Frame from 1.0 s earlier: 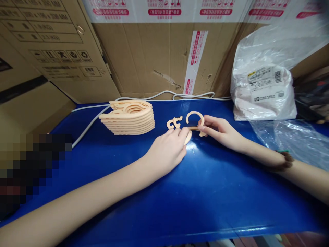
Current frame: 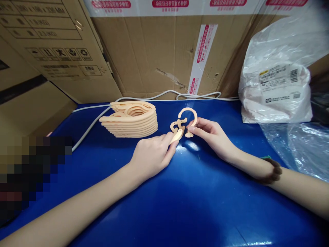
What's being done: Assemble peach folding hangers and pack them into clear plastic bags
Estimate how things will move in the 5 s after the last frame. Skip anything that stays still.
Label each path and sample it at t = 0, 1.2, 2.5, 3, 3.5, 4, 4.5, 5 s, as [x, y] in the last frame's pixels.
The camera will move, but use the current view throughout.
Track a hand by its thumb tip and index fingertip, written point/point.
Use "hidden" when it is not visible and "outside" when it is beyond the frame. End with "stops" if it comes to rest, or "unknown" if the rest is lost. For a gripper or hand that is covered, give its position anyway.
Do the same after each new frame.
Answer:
peach hanger hook: [193, 117] [194, 124] [194, 126] [194, 126] stops
peach hanger arm: [175, 138] [179, 143] [180, 148] [179, 148] stops
left hand: [176, 142]/[170, 145] [179, 147]/[177, 146] [181, 151]/[176, 152] [180, 152]/[174, 149] [180, 152]/[175, 146] [180, 153]/[171, 154] [180, 154]/[173, 151] [180, 154]/[177, 148]
right hand: [188, 128]/[186, 130] [191, 137]/[185, 116] [190, 138]/[186, 118] [189, 138]/[187, 118] [190, 135]/[186, 118] [192, 135]/[185, 119] [192, 136]/[184, 121] [189, 137]/[182, 122]

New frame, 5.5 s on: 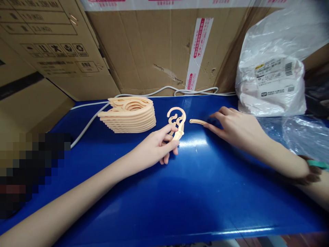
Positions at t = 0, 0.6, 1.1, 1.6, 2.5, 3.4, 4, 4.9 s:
peach hanger hook: [181, 115] [177, 118] [180, 118] [182, 122] [180, 121] [183, 125] [193, 133] [192, 129]
peach hanger arm: [175, 139] [163, 149] [163, 151] [162, 156] [164, 155] [168, 155] [142, 147] [144, 146]
peach hanger arm: [201, 122] [198, 135] [192, 142] [192, 144] [191, 146] [191, 148] [201, 141] [199, 127]
left hand: [181, 141]/[181, 137] [179, 135]/[181, 138] [181, 133]/[185, 139] [182, 139]/[184, 141] [183, 139]/[183, 144] [184, 145]/[184, 150] [184, 153]/[182, 152] [188, 157]/[186, 151]
right hand: [204, 124]/[211, 120] [207, 135]/[199, 136] [197, 147]/[194, 143] [197, 147]/[195, 144] [196, 150]/[191, 147] [197, 151]/[191, 152] [201, 139]/[202, 132] [200, 143]/[197, 140]

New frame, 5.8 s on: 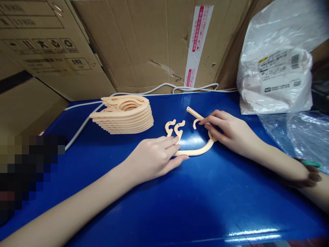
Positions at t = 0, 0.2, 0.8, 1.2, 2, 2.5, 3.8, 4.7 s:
peach hanger hook: [197, 121] [196, 123] [195, 126] [203, 123] [205, 123] [206, 123] [201, 129] [201, 127]
peach hanger arm: [195, 152] [199, 154] [196, 153] [191, 149] [199, 143] [195, 146] [195, 149] [194, 152]
peach hanger arm: [199, 117] [197, 118] [195, 121] [208, 119] [210, 118] [211, 116] [206, 125] [205, 122]
small peach hanger clip: [178, 131] [174, 139] [174, 142] [178, 132] [175, 141] [179, 146] [179, 152] [179, 155]
small peach hanger clip: [169, 129] [166, 131] [168, 127] [166, 128] [165, 132] stops
left hand: [187, 158]/[181, 148] [183, 154]/[173, 156] [178, 149]/[176, 133] [167, 141]/[176, 131] [179, 144]/[176, 142] [181, 149]/[177, 150] [182, 151]/[169, 156] [181, 154]/[170, 157]
right hand: [208, 127]/[200, 126] [208, 126]/[200, 126] [199, 142]/[197, 135] [195, 153]/[199, 155] [199, 147]/[195, 141] [199, 150]/[192, 143] [197, 153]/[190, 150] [198, 155]/[187, 151]

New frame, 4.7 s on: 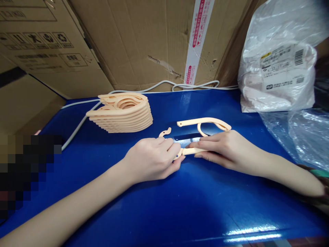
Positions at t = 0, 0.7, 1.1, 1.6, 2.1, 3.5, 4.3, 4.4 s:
peach hanger hook: [201, 126] [201, 127] [202, 128] [196, 122] [201, 131] [203, 122] [196, 143] [194, 145]
peach hanger arm: [194, 151] [194, 152] [193, 153] [196, 143] [203, 154] [203, 154] [193, 166] [191, 169]
peach hanger arm: [206, 120] [206, 120] [208, 123] [198, 116] [198, 125] [205, 114] [201, 137] [200, 139]
small peach hanger clip: [179, 154] [179, 154] [177, 151] [175, 147] hidden [193, 142] [183, 142] [184, 141]
left hand: [181, 153]/[169, 156] [178, 153]/[169, 157] [180, 155]/[174, 156] [178, 147]/[170, 149] [179, 157]/[172, 160] [182, 155]/[186, 150] [175, 143]/[178, 142] [175, 143]/[177, 142]
right hand: [198, 154]/[187, 149] [198, 154]/[186, 149] [199, 156]/[186, 150] [209, 134]/[203, 132] [206, 134]/[203, 135] [213, 129]/[208, 127] [203, 154]/[205, 154] [200, 158]/[204, 157]

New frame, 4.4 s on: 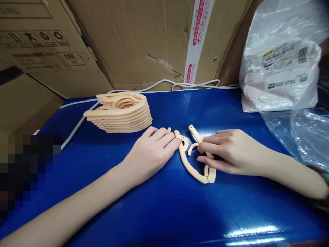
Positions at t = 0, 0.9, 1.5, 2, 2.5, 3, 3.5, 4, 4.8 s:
peach hanger hook: [194, 145] [191, 157] [197, 169] [175, 145] hidden hidden hidden hidden hidden
peach hanger arm: [191, 170] [174, 183] [192, 154] [176, 130] [171, 125] [159, 130] stops
peach hanger arm: [200, 140] [194, 176] [199, 181] [179, 162] [183, 158] [187, 154] [189, 148] [188, 150] [188, 151]
small peach hanger clip: [184, 141] [189, 144] [198, 156] [179, 133] [176, 127] [172, 125] stops
small peach hanger clip: [169, 130] [169, 130] [160, 142] [230, 123] [217, 121] [206, 134] [204, 142] [203, 145] [207, 148]
left hand: [175, 144]/[177, 142] [184, 157]/[183, 156] [186, 164]/[189, 162] [170, 138]/[170, 136] [187, 158]/[183, 147] [187, 159]/[187, 153] [186, 155]/[186, 150] [186, 155]/[185, 152] [186, 157]/[185, 154]
right hand: [200, 159]/[204, 157] [196, 155]/[197, 155] [175, 132]/[177, 132] [235, 99]/[232, 95] [212, 129]/[204, 114] [208, 136]/[207, 142] [205, 146]/[203, 155] [203, 151]/[194, 145] [203, 151]/[211, 156]

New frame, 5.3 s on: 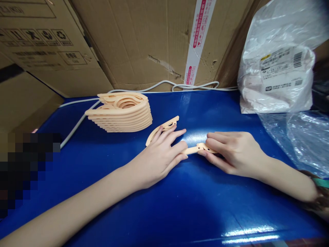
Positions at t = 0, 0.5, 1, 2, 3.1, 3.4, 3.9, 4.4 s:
peach hanger arm: [158, 128] [158, 128] [159, 128] [162, 129] [161, 119] [171, 121] [170, 124] [170, 124]
peach hanger arm: [189, 151] [188, 150] [189, 152] [190, 158] [189, 170] [188, 173] [191, 171] [192, 164]
small peach hanger clip: [172, 125] [172, 125] [173, 126] [176, 128] [166, 117] [175, 121] [176, 125] [175, 124]
small peach hanger clip: [206, 148] [206, 148] [206, 150] [209, 157] [219, 174] [218, 173] [204, 136] [198, 141]
left hand: [186, 156]/[184, 154] [187, 155]/[184, 154] [186, 157]/[184, 155] [186, 161]/[185, 160] [172, 142]/[178, 137] [175, 143]/[180, 135] [181, 148]/[179, 130] [180, 147]/[179, 131]
right hand: [203, 151]/[211, 155] [203, 149]/[210, 153] [202, 152]/[213, 154] [201, 159]/[217, 161] [206, 184]/[227, 178] [205, 192]/[218, 176] [198, 189]/[208, 170] [199, 173]/[196, 147]

